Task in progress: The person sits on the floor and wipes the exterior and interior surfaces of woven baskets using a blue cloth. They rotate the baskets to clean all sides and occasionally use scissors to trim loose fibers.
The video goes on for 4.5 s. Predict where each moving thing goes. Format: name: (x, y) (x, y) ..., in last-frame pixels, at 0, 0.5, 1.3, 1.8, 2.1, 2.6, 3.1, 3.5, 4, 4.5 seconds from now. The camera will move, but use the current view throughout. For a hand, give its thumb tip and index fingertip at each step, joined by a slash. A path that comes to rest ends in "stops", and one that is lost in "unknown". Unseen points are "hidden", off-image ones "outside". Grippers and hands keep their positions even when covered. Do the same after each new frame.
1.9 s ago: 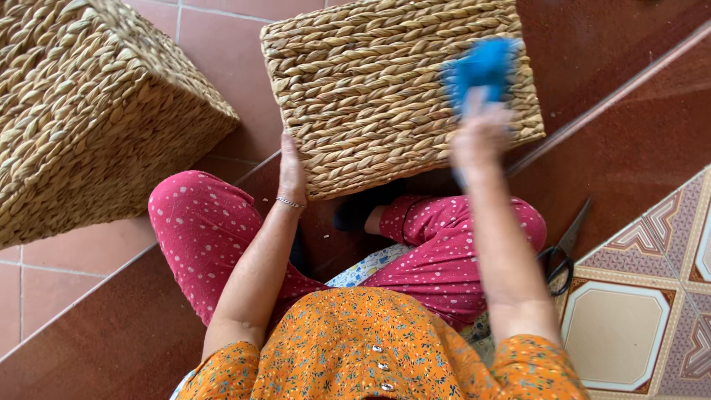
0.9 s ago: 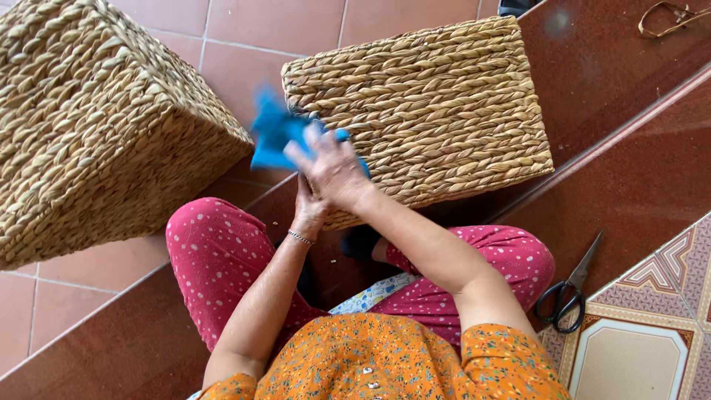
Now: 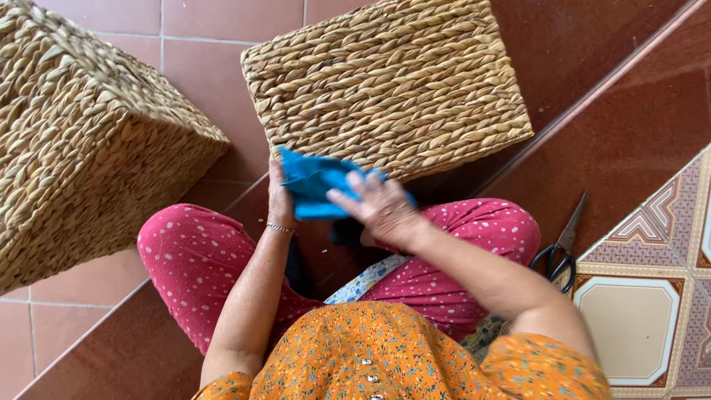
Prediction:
blue cloth: (322, 184) (430, 94) (448, 27) (428, 6) (482, 49) (417, 110) (332, 158) (495, 78) (309, 190) (525, 49)
large woven basket: (387, 91) (390, 97) (407, 103) (409, 97) (401, 93) (401, 96) (399, 90) (396, 94) (391, 85) (386, 86)
left hand: (271, 159)/(296, 149) (269, 162)/(280, 146) (342, 197)/(292, 158) (339, 197)/(295, 159) (304, 176)/(288, 152) (311, 175)/(295, 149) (306, 165)/(285, 143) (308, 165)/(286, 144) (288, 159)/(304, 149) (287, 162)/(295, 151)
right hand: (364, 205)/(335, 190) (435, 148)/(431, 116) (438, 79)/(443, 48) (460, 45)/(435, 15) (470, 104)/(481, 63) (456, 153)/(435, 131) (369, 203)/(347, 175) (514, 131)/(502, 98) (345, 213)/(320, 201) (498, 100)/(506, 67)

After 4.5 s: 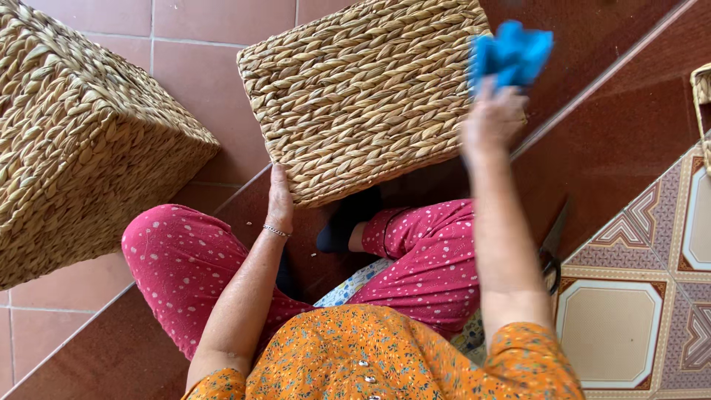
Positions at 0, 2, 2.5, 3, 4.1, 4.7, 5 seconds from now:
blue cloth: (509, 60) (70, 115) (24, 176) (186, 122) (223, 176) (239, 148) (242, 145)
large woven basket: (378, 94) (81, 150) (94, 181) (32, 164) stops
small woven basket with handles: (702, 106) hidden hidden hidden outside (664, 145) (551, 119)
right hand: (484, 108)/(492, 77) outside outside (186, 148)/(180, 94) outside (571, 152)/(585, 117) (556, 124)/(555, 80)

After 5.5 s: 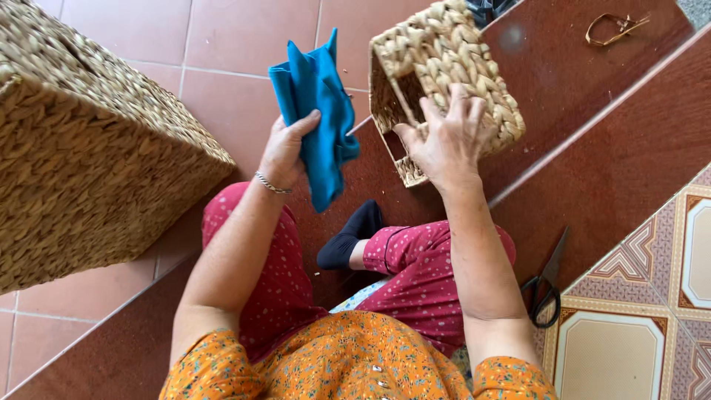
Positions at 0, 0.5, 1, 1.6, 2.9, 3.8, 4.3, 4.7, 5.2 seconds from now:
blue cloth: (318, 117) (417, 110) (537, 153) (316, 152) (252, 217) (367, 112) (291, 169) (455, 118) (384, 116)
small woven basket with handles: (444, 89) (434, 81) (409, 82) (329, 148) (337, 160) (331, 171) (348, 156) (357, 170) (372, 170)
left hand: (317, 112)/(318, 100) (397, 110)/(426, 97) (414, 95)/(414, 92) (257, 185)/(271, 180) (262, 197)/(288, 184) (260, 195)/(275, 184) (293, 200)/(277, 178) (318, 222)/(281, 167) (316, 231)/(281, 162)
right hand: (408, 133)/(429, 106) (405, 155)/(436, 93) (550, 114)/(550, 110) (353, 174)/(339, 151) (296, 223)/(276, 213) (383, 147)/(372, 123) (327, 192)/(311, 174) (445, 137)/(461, 117) (418, 159)/(402, 134)

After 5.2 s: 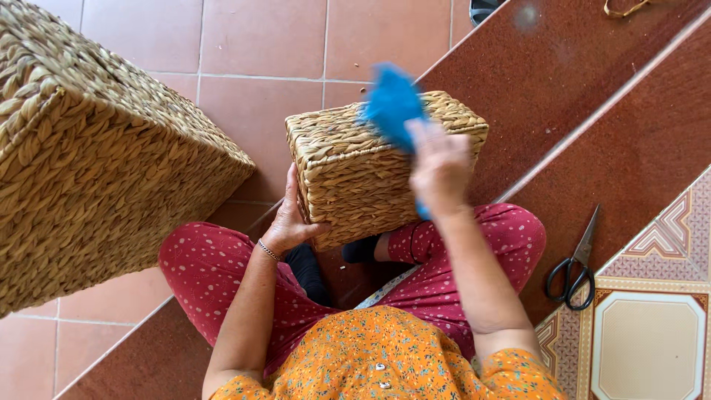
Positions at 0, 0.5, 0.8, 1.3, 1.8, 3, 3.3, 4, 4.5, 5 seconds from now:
blue cloth: (394, 111) (482, 110) (476, 114) (278, 200) (379, 122) (395, 120) (387, 122) (454, 102) (397, 121) (493, 97)
small woven basket with handles: (383, 167) (379, 150) (382, 149) (390, 157) (391, 156) (383, 156) (389, 151) (381, 157) (386, 156) (390, 139)
left hand: (329, 229)/(292, 162) (292, 184)/(287, 166) (306, 179)/(297, 169) (317, 208)/(311, 193) (324, 203)/(304, 183) (352, 226)/(292, 183) (350, 223)/(297, 179) (351, 223)/(295, 181) (350, 225)/(296, 181) (334, 200)/(313, 172)
right hand: (430, 153)/(413, 129) (486, 131)/(489, 113) (476, 126)/(484, 103) (322, 211)/(304, 196) (395, 161)/(387, 139) (412, 150)/(398, 129) (390, 157)/(387, 137) (448, 133)/(451, 113) (418, 154)/(413, 145) (488, 109)/(487, 99)

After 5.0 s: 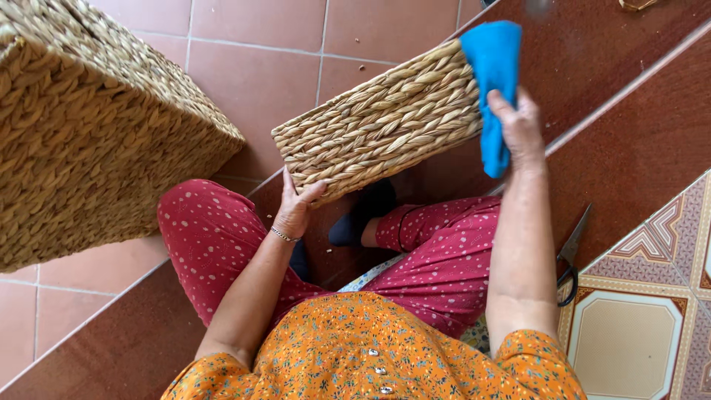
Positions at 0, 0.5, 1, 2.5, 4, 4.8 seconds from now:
blue cloth: (495, 80) (301, 139) (349, 118) (320, 108) (294, 110) (406, 75)
small woven basket with handles: (383, 122) (392, 112) (403, 115) (404, 107) (402, 111) (386, 111)
left hand: (322, 185)/(302, 155) (310, 164)/(310, 148) (338, 128)/(306, 82) (329, 129)/(311, 97) (346, 156)/(318, 101) (341, 154)/(303, 88)
right hand: (489, 93)/(488, 82) (339, 184)/(330, 149) (367, 168)/(363, 133) (359, 146)/(345, 119) (337, 138)/(319, 116) (428, 118)/(425, 94)

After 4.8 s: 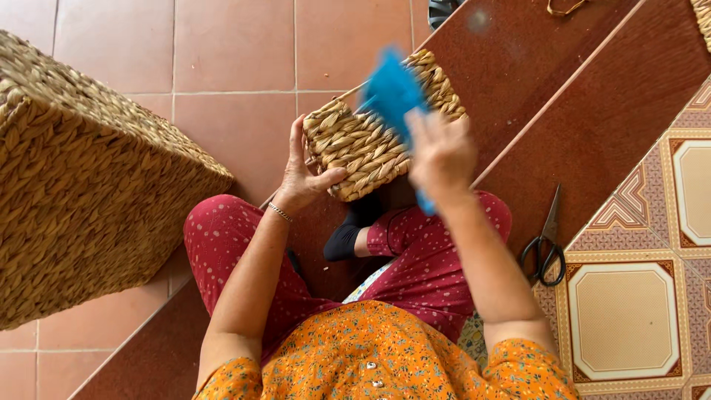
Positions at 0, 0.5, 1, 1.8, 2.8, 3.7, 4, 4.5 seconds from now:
blue cloth: (396, 98) (315, 143) (465, 94) (356, 131) (464, 108) (464, 93) (280, 171) (454, 88)
small woven basket with handles: (380, 131) (398, 119) (379, 133) (370, 148) (373, 145) (373, 142) (380, 141) (371, 147)
left hand: (341, 174)/(301, 116) (339, 173)/(315, 123) (327, 183)/(284, 124) (279, 172)/(288, 166) (319, 190)/(299, 169) (319, 187)/(289, 165) (313, 187)/(286, 170) (307, 187)/(286, 169)
right hand: (419, 135)/(415, 113) (356, 172)/(341, 149) (464, 109)/(459, 97) (378, 171)/(378, 145) (457, 130)/(467, 107) (459, 116)/(466, 97) (319, 190)/(304, 173) (442, 120)/(454, 94)

